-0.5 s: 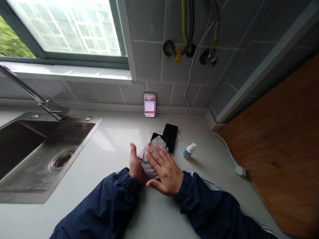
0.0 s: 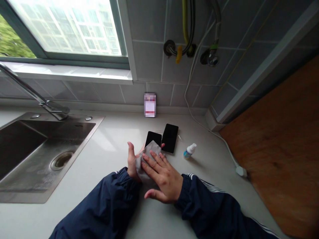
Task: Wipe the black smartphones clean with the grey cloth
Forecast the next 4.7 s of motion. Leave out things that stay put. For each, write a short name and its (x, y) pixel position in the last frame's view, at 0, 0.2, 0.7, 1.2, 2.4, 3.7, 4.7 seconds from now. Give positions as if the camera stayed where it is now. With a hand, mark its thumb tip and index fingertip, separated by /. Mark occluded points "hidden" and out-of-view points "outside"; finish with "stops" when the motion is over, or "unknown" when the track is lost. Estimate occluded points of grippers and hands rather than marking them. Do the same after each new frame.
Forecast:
black smartphone: (151, 150) (151, 149) (152, 149) (151, 150) (154, 150) (158, 160) hidden
grey cloth: (149, 160) (147, 161) (149, 161) (149, 161) (151, 161) (162, 153) (163, 153)
left hand: (130, 142)/(158, 142) (129, 142)/(156, 140) (131, 142)/(157, 140) (132, 143)/(158, 144) (135, 143)/(161, 145) (152, 152)/(163, 146) unknown
right hand: (143, 201)/(141, 163) (142, 203)/(140, 164) (142, 200)/(141, 163) (142, 195)/(141, 161) (143, 195)/(144, 160) (157, 170)/(161, 145) (160, 165)/(170, 141)

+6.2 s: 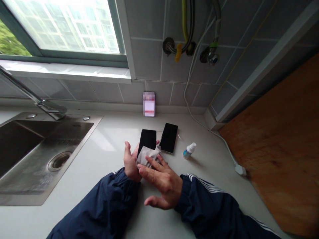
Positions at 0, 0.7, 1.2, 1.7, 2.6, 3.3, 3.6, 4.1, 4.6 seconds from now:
black smartphone: (147, 146) (155, 153) (156, 153) (157, 158) (155, 161) (155, 153) (152, 151) (154, 152) (158, 160)
grey cloth: (149, 159) (154, 158) (156, 156) (157, 158) (158, 155) (152, 160) (149, 162) (152, 159) (162, 150)
left hand: (128, 140)/(152, 138) (137, 142)/(157, 139) (145, 144)/(159, 139) (149, 148)/(165, 145) (143, 142)/(164, 141) (135, 143)/(161, 145) (131, 141)/(155, 137) (134, 142)/(160, 141) (154, 154)/(161, 143)
right hand: (144, 206)/(140, 168) (149, 188)/(150, 154) (159, 166)/(152, 157) (162, 162)/(155, 154) (153, 177)/(153, 148) (141, 204)/(141, 161) (141, 207)/(139, 165) (145, 193)/(143, 161) (157, 173)/(158, 146)

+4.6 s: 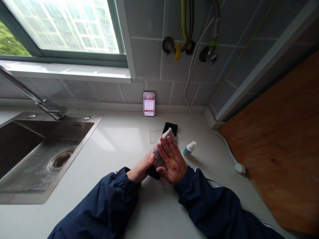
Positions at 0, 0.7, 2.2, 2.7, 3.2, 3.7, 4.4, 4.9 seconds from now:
black smartphone: (158, 159) (155, 152) (159, 159) (160, 160) (156, 156) (151, 149) (154, 149) (157, 156)
grey cloth: (162, 149) (153, 159) (163, 149) (165, 149) (157, 155) (148, 161) (152, 158) (161, 148)
left hand: (154, 153)/(161, 141) (141, 141)/(161, 142) (154, 148)/(164, 145) (159, 155)/(165, 147) (143, 142)/(159, 140) (138, 141)/(159, 141) (145, 142)/(161, 145) (149, 142)/(164, 140)
right hand: (158, 171)/(159, 145) (147, 191)/(147, 155) (157, 173)/(159, 144) (163, 165)/(167, 139) (149, 183)/(151, 151) (140, 205)/(140, 162) (147, 190)/(144, 157) (156, 169)/(159, 143)

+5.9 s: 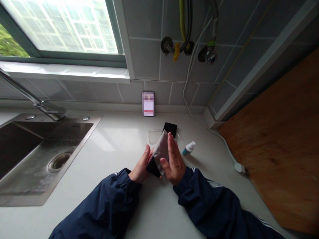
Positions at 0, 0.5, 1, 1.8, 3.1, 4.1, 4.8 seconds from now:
black smartphone: (158, 158) (157, 158) (158, 160) (155, 155) (158, 160) (151, 147) (150, 147)
grey cloth: (162, 151) (162, 151) (163, 154) (155, 158) (164, 151) (151, 160) (150, 160)
left hand: (152, 145)/(165, 142) (151, 145)/(165, 143) (151, 148)/(163, 146) (139, 144)/(157, 145) (153, 149)/(166, 144) (132, 142)/(149, 137) (132, 142)/(152, 140)
right hand: (162, 158)/(169, 139) (164, 155)/(160, 147) (163, 158)/(159, 143) (146, 191)/(145, 156) (159, 165)/(165, 139) (143, 197)/(142, 161) (140, 200)/(141, 163)

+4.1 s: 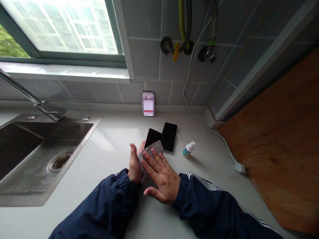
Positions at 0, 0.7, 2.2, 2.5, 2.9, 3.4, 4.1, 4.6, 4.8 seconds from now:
black smartphone: (151, 147) (150, 147) (157, 155) (158, 158) (159, 158) (157, 156) (155, 152) (157, 158) (158, 159)
grey cloth: (151, 160) (150, 160) (159, 154) (162, 153) (164, 152) (164, 152) (157, 154) (162, 152) (163, 153)
left hand: (132, 142)/(149, 137) (132, 142)/(152, 140) (147, 145)/(161, 144) (153, 149)/(164, 145) (156, 152)/(165, 145) (153, 148)/(163, 142) (143, 143)/(163, 147) (151, 148)/(166, 146) (152, 150)/(165, 147)
right hand: (143, 197)/(142, 161) (140, 200)/(141, 163) (153, 176)/(152, 149) (157, 170)/(159, 143) (162, 164)/(164, 140) (161, 162)/(166, 138) (149, 186)/(147, 154) (155, 174)/(158, 146) (158, 168)/(163, 142)

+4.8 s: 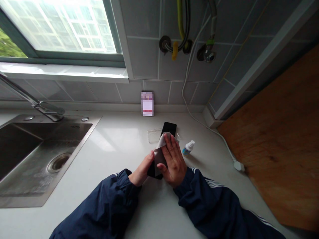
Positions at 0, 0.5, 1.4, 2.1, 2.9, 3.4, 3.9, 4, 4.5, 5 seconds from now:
black smartphone: (158, 158) (154, 153) (156, 155) (157, 158) (158, 158) (153, 149) (150, 146) (150, 146) (154, 150) (160, 159)
grey cloth: (162, 152) (160, 150) (158, 155) (159, 154) (162, 152) (153, 158) (149, 160) (149, 160) (152, 160) (164, 152)
left hand: (152, 150)/(164, 147) (148, 144)/(162, 141) (145, 144)/(162, 144) (150, 146)/(165, 146) (153, 148)/(166, 146) (141, 142)/(159, 143) (134, 140)/(154, 137) (134, 140)/(156, 138) (139, 144)/(163, 148) (158, 155)/(166, 147)
right hand: (158, 168)/(162, 142) (155, 172)/(158, 144) (149, 180)/(150, 151) unknown

